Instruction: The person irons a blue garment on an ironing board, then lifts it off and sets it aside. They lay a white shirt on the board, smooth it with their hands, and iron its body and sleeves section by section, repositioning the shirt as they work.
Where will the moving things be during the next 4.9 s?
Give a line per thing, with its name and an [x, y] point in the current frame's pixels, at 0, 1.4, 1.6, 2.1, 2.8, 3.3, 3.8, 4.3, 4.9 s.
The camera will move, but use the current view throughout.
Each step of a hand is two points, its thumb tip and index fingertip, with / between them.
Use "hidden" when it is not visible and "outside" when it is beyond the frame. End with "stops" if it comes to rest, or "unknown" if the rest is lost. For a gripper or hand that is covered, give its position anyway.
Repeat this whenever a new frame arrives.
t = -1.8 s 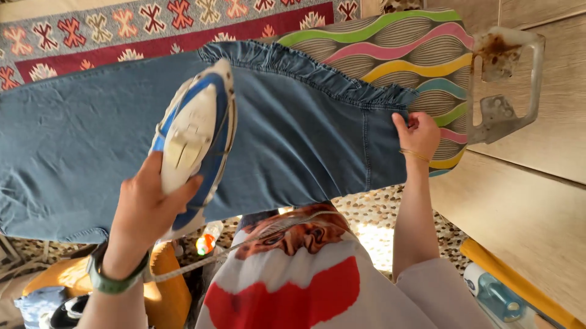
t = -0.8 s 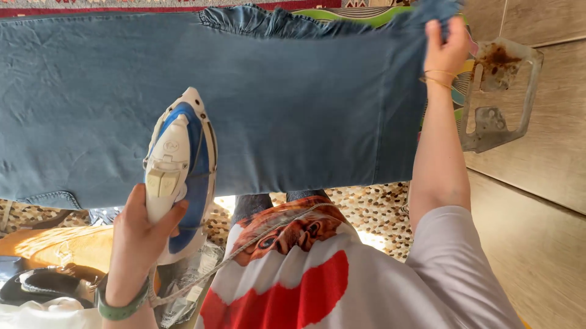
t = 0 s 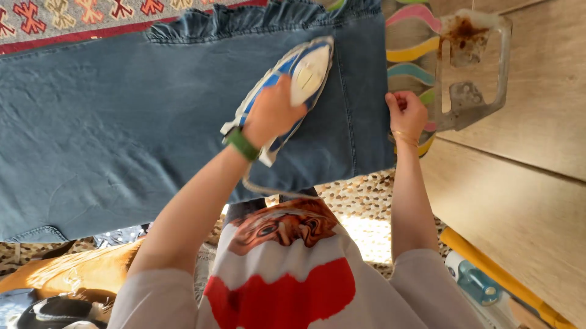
blue and white steam iron: [286, 94] [269, 76] [288, 105] [327, 115] [311, 116] [280, 77] [317, 140] [377, 174] [292, 145]
blue denim ruffled garment: [174, 119] [155, 118] [166, 116] [179, 127] stops
left hand: [302, 105]/[288, 86] [276, 87]/[269, 75] [297, 115]/[294, 103] [358, 124]/[339, 122] [214, 187]/[206, 181] [215, 182]/[209, 180] [218, 175]/[213, 174] [248, 173]/[232, 160] [196, 208]/[183, 195]
right hand: [385, 96]/[393, 98] [377, 95]/[386, 92] [379, 93]/[387, 91] [404, 111]/[402, 104] [319, 129]/[328, 115] [293, 74]/[311, 67] [339, 152]/[345, 144] [394, 188]/[406, 173] [302, 163]/[324, 150]

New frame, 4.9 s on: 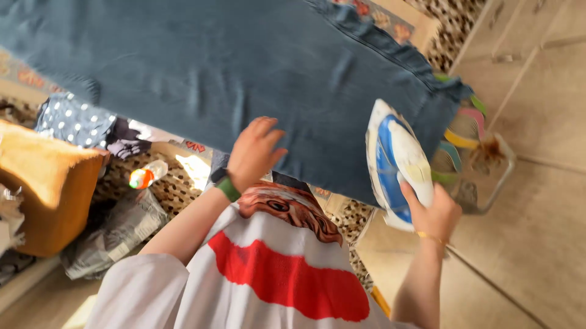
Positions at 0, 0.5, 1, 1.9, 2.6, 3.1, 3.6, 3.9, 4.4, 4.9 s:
blue and white steam iron: [399, 164] [278, 8] outside [295, 47] [253, 68] [214, 2] outside [128, 18] [168, 63] [113, 47]
left hand: [284, 155]/[284, 137] [184, 123]/[174, 111] [174, 111]/[163, 101] [180, 119]/[171, 111] [170, 123]/[159, 116] [167, 129]/[155, 124] [161, 132]/[149, 129] [159, 131]/[149, 127] [153, 136]/[141, 132] [152, 137]/[141, 134]
right hand: [402, 183]/[420, 186] [280, 5]/outside outside [302, 47]/[315, 42] [272, 60]/[272, 53] outside outside outside [172, 51]/[178, 38] [121, 36]/[122, 21]

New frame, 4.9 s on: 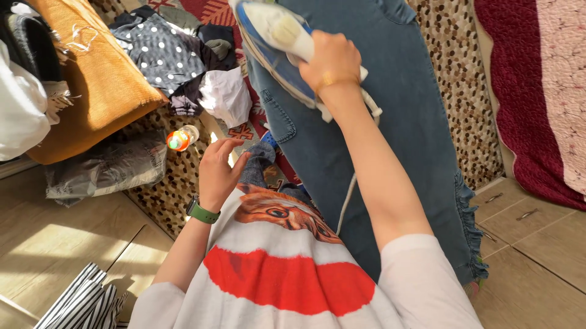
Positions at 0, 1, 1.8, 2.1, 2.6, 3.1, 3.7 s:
blue and white steam iron: [282, 50] [448, 326] outside outside outside stops
blue denim ruffled garment: [353, 146] [353, 146] [353, 146] [353, 146] [353, 146] [353, 146] [412, 189]
left hand: [248, 154]/[241, 143] [342, 189]/[348, 176] [386, 307]/[396, 299] [379, 317]/[387, 306] [373, 308]/[382, 297] [359, 289]/[366, 275] outside
right hand: [301, 58]/[314, 49] outside outside outside outside [430, 307]/[461, 319] outside

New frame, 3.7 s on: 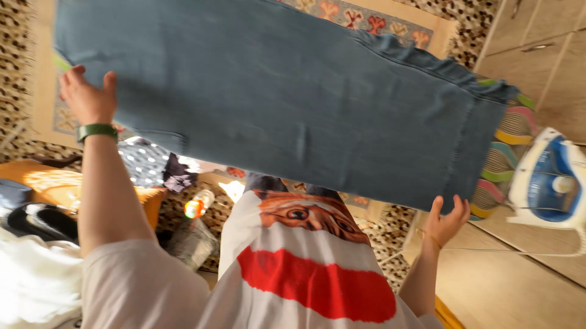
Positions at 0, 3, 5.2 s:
blue denim ruffled garment: [270, 101] [493, 201] [513, 195]
left hand: [110, 83]/[84, 71] outside outside
right hand: [439, 197]/[457, 196] [570, 277]/[544, 270] [480, 209]/[488, 212]

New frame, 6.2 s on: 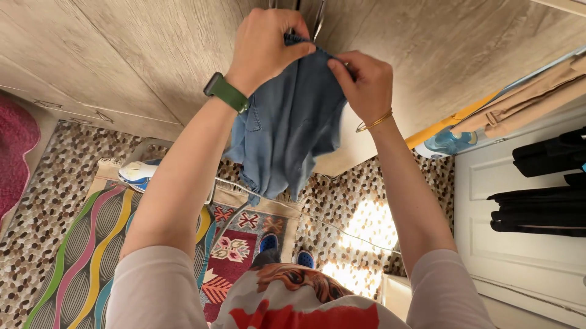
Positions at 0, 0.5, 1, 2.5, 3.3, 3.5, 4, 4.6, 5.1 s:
blue denim ruffled garment: [288, 123] [305, 107] [305, 89] [329, 158] stops
left hand: [311, 48]/[302, 38] [307, 1]/[302, 1] [287, 48]/[282, 17] outside outside outside outside outside outside
right hand: [333, 61]/[340, 59] [343, 2]/outside [329, 72]/[342, 41] outside outside outside outside outside outside

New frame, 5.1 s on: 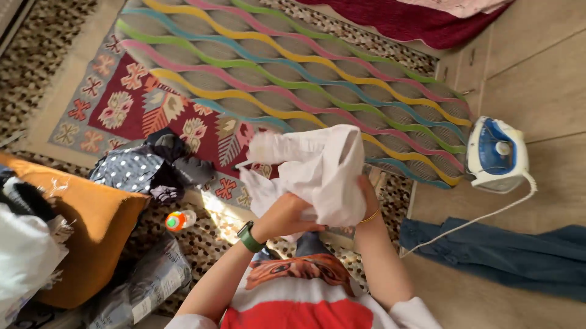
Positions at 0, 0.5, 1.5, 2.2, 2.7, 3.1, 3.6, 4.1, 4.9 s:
white long-sleeved shirt: [311, 174] [410, 168] [338, 41] [234, 57] [277, 34] [279, 33] [280, 43] [296, 44] [275, 46]
left hand: [317, 227]/[320, 209] [364, 163]/[368, 151] outside outside unknown
right hand: [340, 191]/[332, 172] [498, 165]/[480, 154] [352, 126]/[359, 111] [397, 144]/[395, 132] [417, 118]/[426, 112] [417, 142]/[422, 146] [443, 149]/[450, 150] [474, 141]/[465, 144] [440, 149]/[444, 147]

